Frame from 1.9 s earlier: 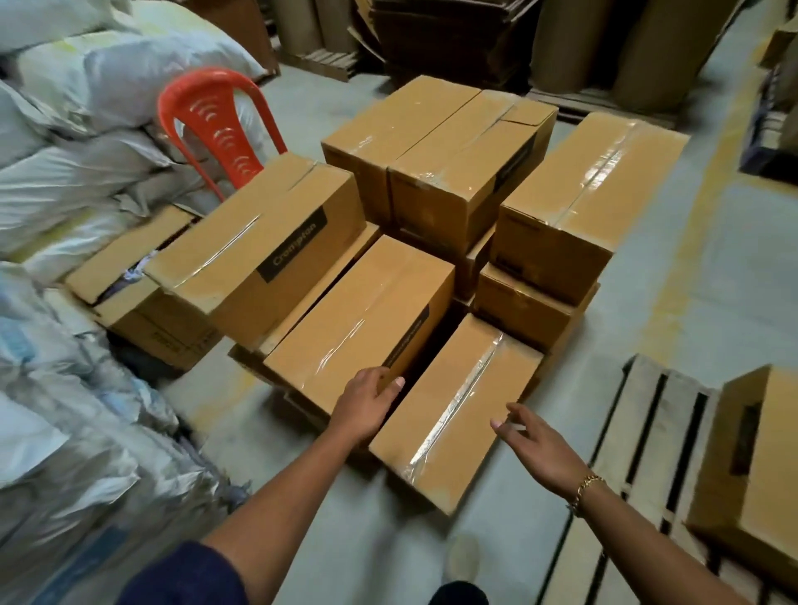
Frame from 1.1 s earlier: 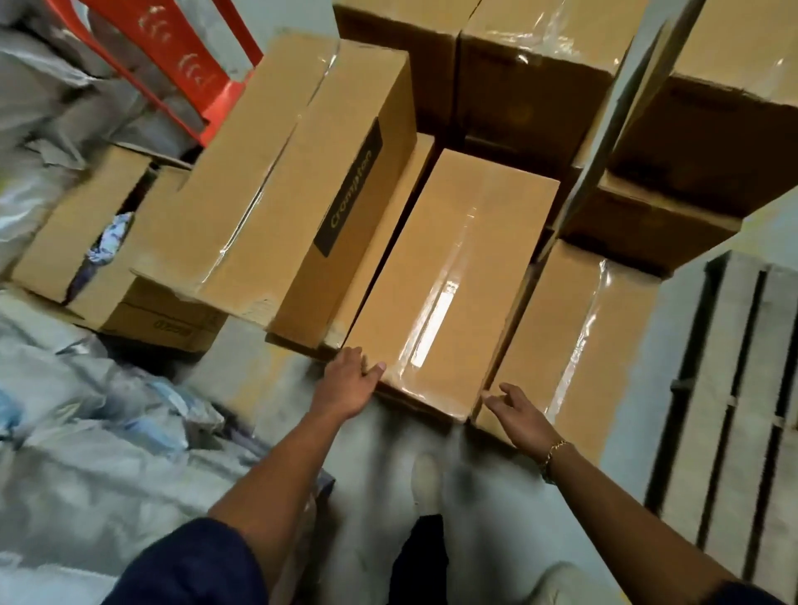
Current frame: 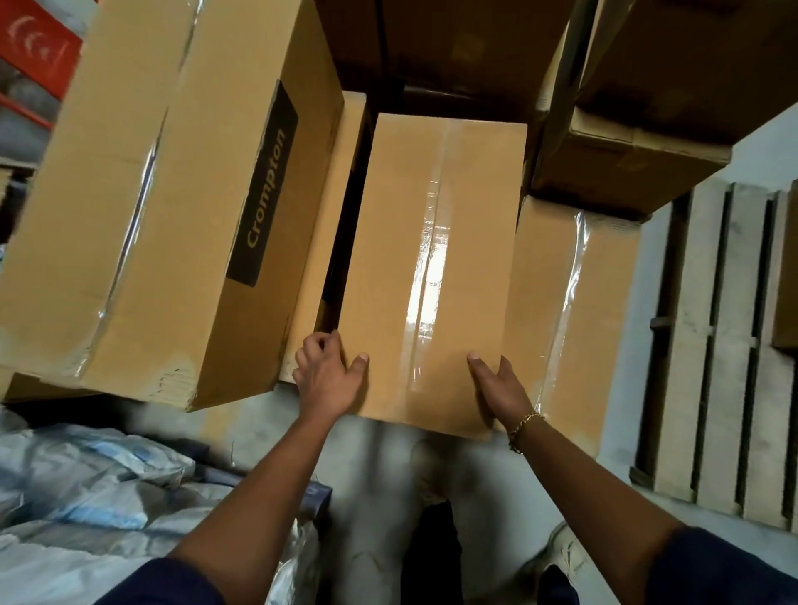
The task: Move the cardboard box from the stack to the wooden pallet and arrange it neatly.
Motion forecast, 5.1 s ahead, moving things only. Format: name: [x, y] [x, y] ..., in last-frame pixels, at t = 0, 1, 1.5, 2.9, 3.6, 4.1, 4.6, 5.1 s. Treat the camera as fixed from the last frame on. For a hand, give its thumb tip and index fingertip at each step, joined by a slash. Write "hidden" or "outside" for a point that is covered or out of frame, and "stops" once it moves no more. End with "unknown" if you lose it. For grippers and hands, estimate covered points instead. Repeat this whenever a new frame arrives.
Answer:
taped brown cardboard box: [430, 268] [514, 371] outside outside outside outside outside outside
left hand: [363, 353]/[335, 331] [428, 407]/[382, 382] outside/[776, 590] outside outside outside/[765, 292] [780, 314]/[741, 301] [775, 308]/[737, 295]
right hand: [468, 349]/[487, 354] [602, 422]/[598, 399] outside outside outside outside outside outside

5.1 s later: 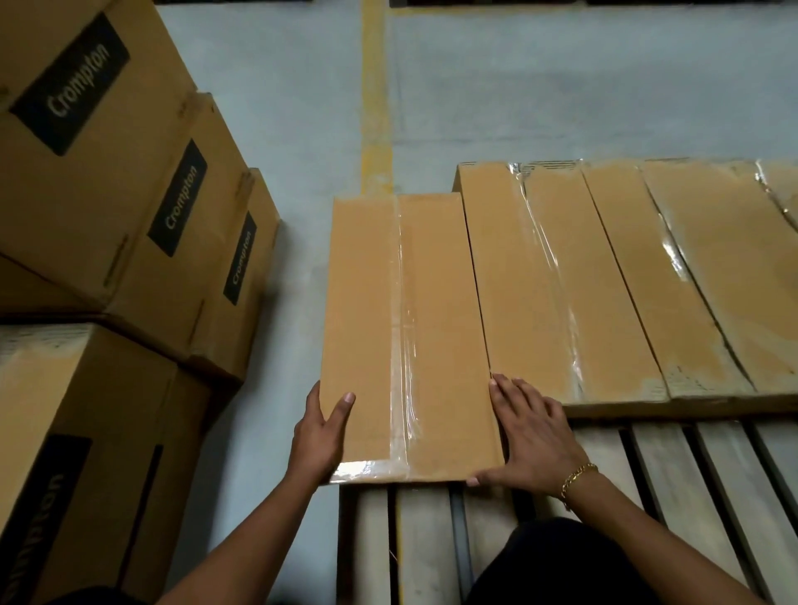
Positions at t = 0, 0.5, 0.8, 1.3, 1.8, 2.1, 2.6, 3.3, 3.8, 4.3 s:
taped brown cardboard box: [405, 337] [402, 311] [404, 309] [403, 292] [406, 283] [405, 282] [403, 281] [404, 285] [389, 280] [389, 280]
left hand: [348, 392]/[326, 380] [348, 360]/[327, 352] [341, 376]/[331, 377] [338, 351]/[330, 354] [329, 341]/[340, 352] [326, 372]/[345, 381] [331, 376]/[348, 384] [314, 340]/[335, 362] outside/[47, 268] unknown
right hand: [467, 476]/[494, 377] [467, 438]/[486, 366] [481, 455]/[502, 360] [479, 422]/[499, 365] [478, 414]/[501, 369] [468, 376]/[492, 328] [462, 414]/[487, 332] [455, 408]/[490, 331] [452, 451]/[581, 259] unknown

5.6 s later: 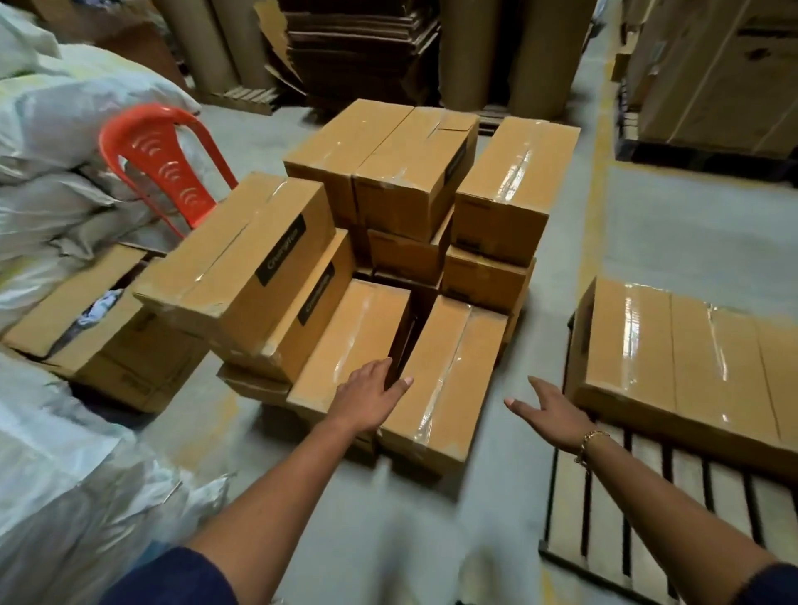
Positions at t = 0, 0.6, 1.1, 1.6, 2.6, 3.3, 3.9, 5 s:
taped brown cardboard box: [445, 378] [445, 378] [451, 393] [456, 402] [757, 537] outside outside outside
left hand: [410, 374]/[391, 355] [413, 366]/[399, 361] [408, 389]/[393, 390] [411, 377]/[406, 375] [703, 524]/[669, 493] outside outside outside
right hand: [506, 397]/[529, 373] [476, 388]/[495, 388] [462, 407]/[470, 425] [475, 404]/[479, 418] outside outside outside outside

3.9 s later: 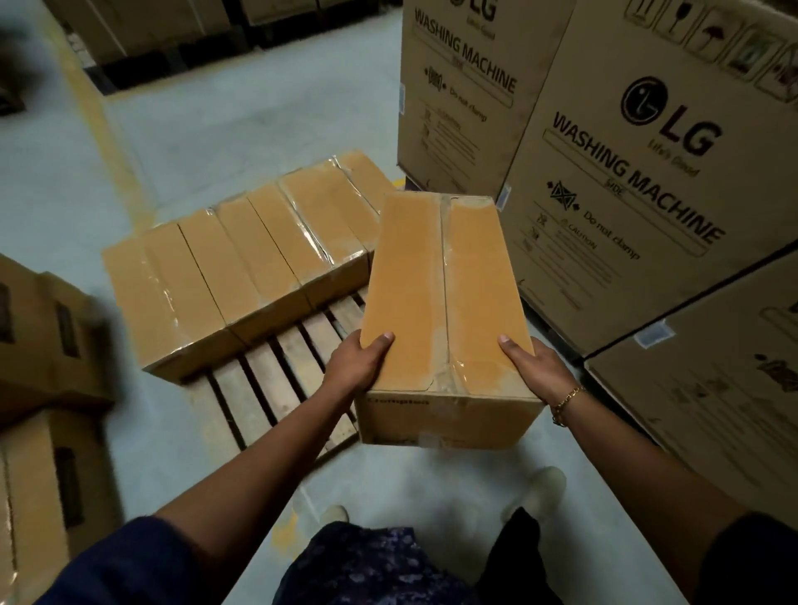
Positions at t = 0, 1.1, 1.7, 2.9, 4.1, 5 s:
taped brown cardboard box: [446, 302] [477, 278] [459, 303] [457, 302] [450, 301] [449, 298]
left hand: [388, 328]/[374, 332] [471, 315]/[455, 321] [459, 336]/[442, 341] [452, 341]/[439, 342] [445, 366]/[444, 366] [444, 363]/[449, 361]
right hand: [502, 333]/[507, 340] [524, 280]/[522, 283] [499, 305]/[494, 305] [496, 308]/[491, 305] [501, 332]/[496, 331] [501, 329]/[495, 329]

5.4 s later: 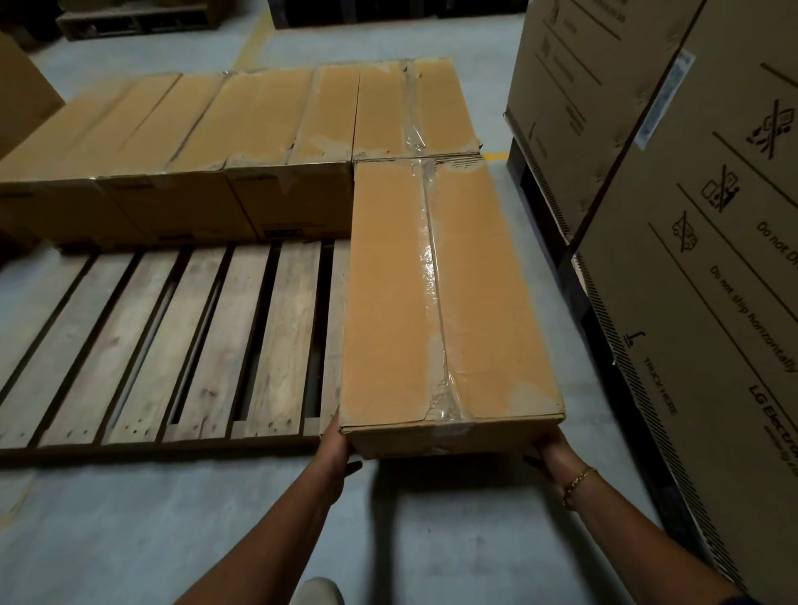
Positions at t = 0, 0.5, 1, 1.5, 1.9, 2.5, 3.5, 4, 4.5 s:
taped brown cardboard box: [439, 291] [444, 292] [445, 290] [441, 290] [439, 291] [261, 160] stops
left hand: [353, 411]/[362, 409] [358, 409]/[370, 412] [364, 320]/[366, 318] [363, 320]/[347, 316] [370, 326]/[347, 318] [173, 36]/[172, 96] unknown
right hand: [531, 420]/[525, 413] [534, 421]/[524, 415] [545, 319]/[513, 332] [526, 312]/[527, 317] [514, 324]/[539, 303] [479, 111]/[546, 85] unknown

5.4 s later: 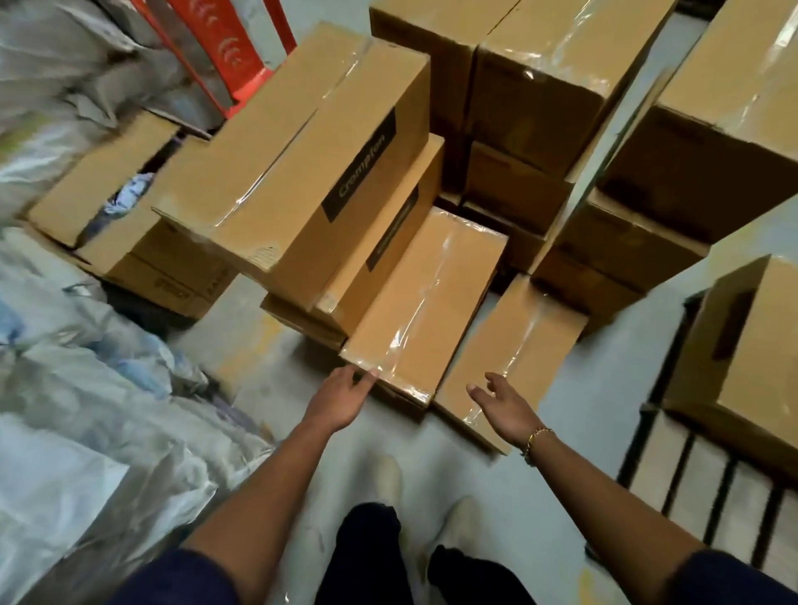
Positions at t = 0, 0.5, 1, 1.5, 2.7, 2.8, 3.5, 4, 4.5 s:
taped brown cardboard box: [424, 303] [427, 303] [435, 309] [439, 314] outside outside outside outside outside
left hand: [376, 368]/[362, 366] [356, 353]/[335, 355] [377, 335]/[364, 343] [384, 332]/[374, 335] outside/[730, 597] outside outside outside outside
right hand: [468, 382]/[485, 371] [431, 364]/[451, 366] [434, 362]/[446, 369] [453, 354]/[463, 361] outside outside outside outside outside

